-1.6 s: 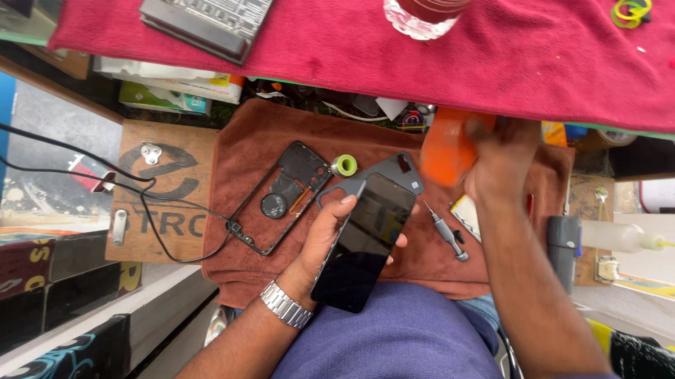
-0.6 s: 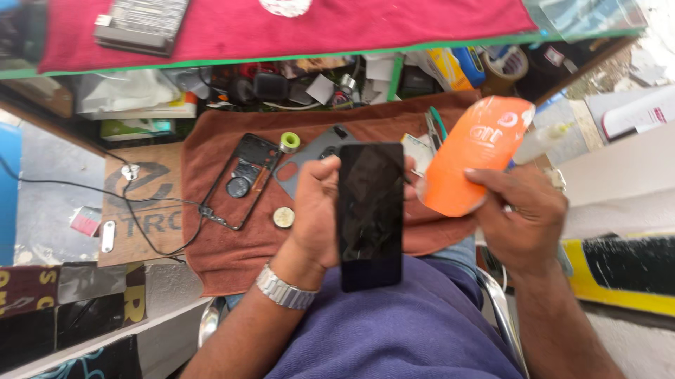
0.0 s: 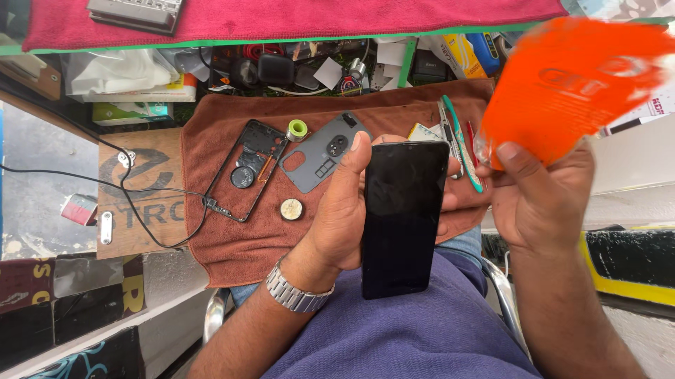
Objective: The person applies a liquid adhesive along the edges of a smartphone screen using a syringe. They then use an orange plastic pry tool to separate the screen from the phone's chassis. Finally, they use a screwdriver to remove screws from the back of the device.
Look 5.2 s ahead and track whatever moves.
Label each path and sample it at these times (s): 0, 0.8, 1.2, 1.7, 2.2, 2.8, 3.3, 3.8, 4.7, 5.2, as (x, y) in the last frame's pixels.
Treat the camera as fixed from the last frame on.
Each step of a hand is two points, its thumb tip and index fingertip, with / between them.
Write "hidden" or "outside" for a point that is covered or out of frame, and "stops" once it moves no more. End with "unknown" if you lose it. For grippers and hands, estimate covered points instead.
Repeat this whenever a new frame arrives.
black smartphone: (403, 219) (415, 220) (419, 232) (420, 232) (422, 238) (410, 237) (408, 237) (411, 232) (405, 231) (399, 233)
orange plastic pry sheet: (570, 89) (536, 140) (645, 145) (628, 172) (602, 108) (523, 258) (531, 254) (556, 199) (552, 136) (537, 156)
left hand: (357, 133)/(433, 149) (385, 132)/(455, 169) (377, 147)/(440, 181) (382, 150)/(442, 183) (392, 165)/(442, 197) (397, 161)/(447, 193) (397, 161)/(447, 187) (388, 153)/(440, 185) (384, 159)/(413, 180) (376, 160)/(399, 179)
right hand: (505, 142)/(520, 118) (510, 156)/(506, 149) (499, 180)/(494, 181) (487, 182)/(485, 174) (491, 188)/(487, 181) (477, 205)/(478, 178) (470, 204)/(472, 171) (471, 184)/(474, 170) (452, 191)/(456, 185) (441, 211)/(439, 203)

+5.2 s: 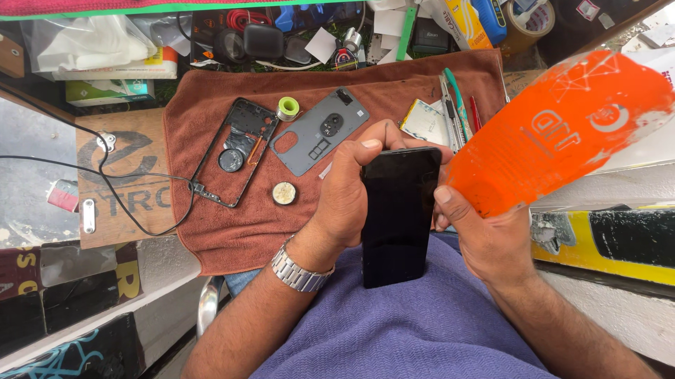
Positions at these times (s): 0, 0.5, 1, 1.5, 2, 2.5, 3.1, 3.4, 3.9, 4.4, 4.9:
black smartphone: (399, 217) (371, 192) (338, 166) (387, 199) (384, 197) (404, 214) (420, 226) (425, 229) (417, 216) stops
orange plastic pry sheet: (554, 132) (500, 178) (500, 162) (530, 138) (537, 123) (588, 92) (607, 142) (609, 168) (622, 116) (590, 131) (580, 158)
left hand: (374, 137)/(400, 158) (320, 117)/(352, 138) (259, 106)/(294, 119) (345, 113)/(378, 144) (347, 117)/(379, 144) (387, 143)/(410, 171) (413, 171)/(428, 200) (419, 179)/(431, 210) (395, 156)/(429, 191) (395, 147)/(455, 176) (404, 147)/(457, 184)
right hand: (445, 193)/(443, 184) (422, 232)/(424, 236) (429, 220)/(422, 217) (429, 197)/(425, 184) (428, 178)/(431, 173) (463, 164)/(467, 155) (490, 194)/(485, 186) (501, 208)/(493, 197) (507, 175)/(503, 155) (461, 167)/(462, 149) (461, 165)/(471, 148)

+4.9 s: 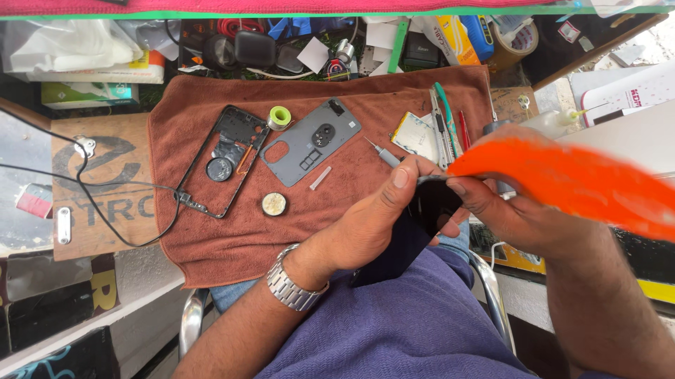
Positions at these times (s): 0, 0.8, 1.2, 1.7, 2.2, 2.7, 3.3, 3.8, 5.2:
black smartphone: (409, 230) (413, 229) (417, 232) (416, 231) (416, 231) (414, 228) (410, 234) (409, 235) (383, 173)
orange plastic pry sheet: (570, 181) (572, 234) (587, 219) (577, 269) (567, 265) (558, 267) (530, 227) (516, 235) (443, 145)
left hand: (401, 166)/(451, 201) (404, 175)/(449, 196) (403, 177)/(452, 197) (407, 178)/(453, 194) (409, 177)/(451, 201) (407, 178)/(446, 197) (398, 161)/(452, 193) (399, 161)/(453, 189) (346, 116)/(373, 114)
right hand: (454, 183)/(465, 167) (450, 181)/(466, 167) (457, 188)/(469, 172) (449, 187)/(467, 175) (451, 184)/(469, 172) (449, 181)/(467, 174) (442, 175)/(453, 161) (434, 175)/(451, 159) (431, 188)/(419, 164)

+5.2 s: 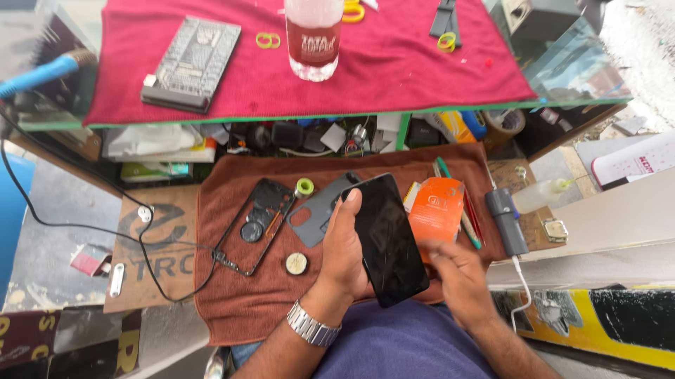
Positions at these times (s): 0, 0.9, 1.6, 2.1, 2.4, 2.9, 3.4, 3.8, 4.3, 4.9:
black smartphone: (386, 240) (394, 257) (403, 286) (402, 293) (401, 293) (399, 289) (398, 294) (396, 291) (399, 294) (403, 301)
orange plastic pry sheet: (436, 216) (428, 219) (498, 200) (546, 208) (547, 250) (481, 194) (431, 212) stops
red tweezers: (472, 216) (472, 216) (472, 216) (472, 216) (472, 216) (472, 216) (472, 216) (472, 216) (472, 216) (458, 198)
left hand: (354, 194)/(376, 191) (401, 232)/(376, 201) (417, 260)/(400, 224) (412, 269)/(391, 236) (410, 265)/(390, 234) (399, 254)/(382, 235) (383, 251)/(366, 231) (384, 248)/(367, 226) (387, 249)/(372, 228) (402, 256)/(383, 233)
right hand: (431, 253)/(419, 231) (408, 303)/(411, 279) (452, 265)/(465, 243) (464, 256)/(477, 240) (461, 260)/(455, 242) (445, 240)/(449, 224) (469, 233)/(488, 216) (503, 303)/(522, 269) (495, 286)/(506, 255) (466, 209)/(468, 206)

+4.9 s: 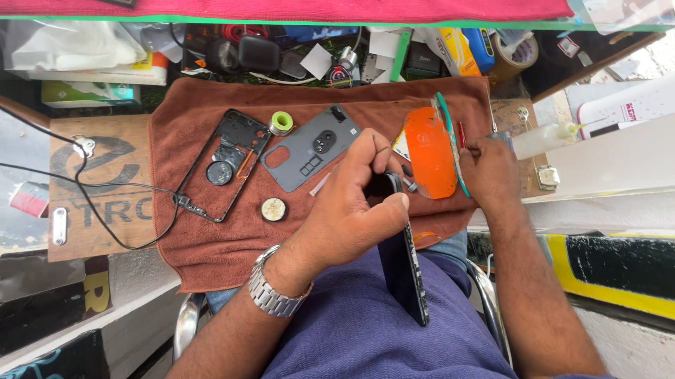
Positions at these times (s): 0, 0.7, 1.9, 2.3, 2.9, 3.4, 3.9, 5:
black smartphone: (402, 251) (413, 261) (391, 259) (309, 224) (387, 260) (387, 256) (387, 256) (403, 268)
orange plastic pry sheet: (430, 153) (430, 153) (430, 153) (428, 154) (424, 145) (416, 147) (435, 126) (568, 130)
red tweezers: (462, 137) (571, 164) (451, 135) (467, 133) stops
left hand: (403, 201)/(382, 174) (423, 238)/(399, 190) (402, 220)/(375, 186) (286, 166)/(256, 131) (409, 205)/(381, 173) (407, 201)/(380, 170) (405, 203)/(376, 172) (420, 255)/(397, 201)
right hand: (466, 150)/(469, 147) (520, 182)/(550, 150) (465, 155)/(472, 140) (437, 166)/(446, 152) (423, 173)/(438, 149) (423, 176)/(441, 132) (431, 159)/(443, 150) (474, 209)/(477, 177)

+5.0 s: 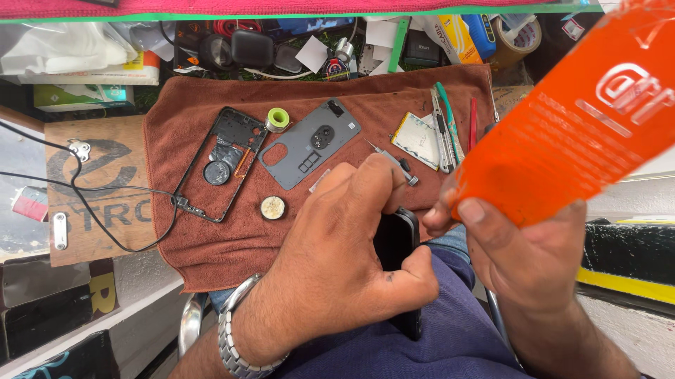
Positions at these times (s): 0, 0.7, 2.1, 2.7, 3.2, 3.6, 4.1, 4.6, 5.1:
black smartphone: (402, 268) (399, 265) (404, 271) (457, 272) (429, 281) (432, 278) (416, 282) (426, 278) (422, 278)
orange plastic pry sheet: hidden hidden (569, 214) (636, 294) (592, 346) (551, 84) (476, 128) (462, 103) (462, 103)
silver utility knife: (441, 130) (441, 130) (441, 130) (441, 130) (441, 130) (441, 130) (441, 130) (463, 106) (455, 137)
left hand: (419, 254)/(394, 199) (416, 234)/(382, 190) (424, 243)/(387, 208) (479, 277)/(450, 234) (467, 290)/(421, 249) (458, 284)/(415, 243) (427, 264)/(384, 219) (463, 301)/(416, 246) (451, 303)/(409, 247)
right hand: (474, 205)/(477, 172) (462, 217)/(465, 203) (479, 252)/(480, 228) (517, 263)/(538, 246) (491, 291)/(506, 246) (499, 159)/(513, 143) (484, 164)/(503, 148) (436, 123)/(444, 116) (441, 130)/(461, 101)

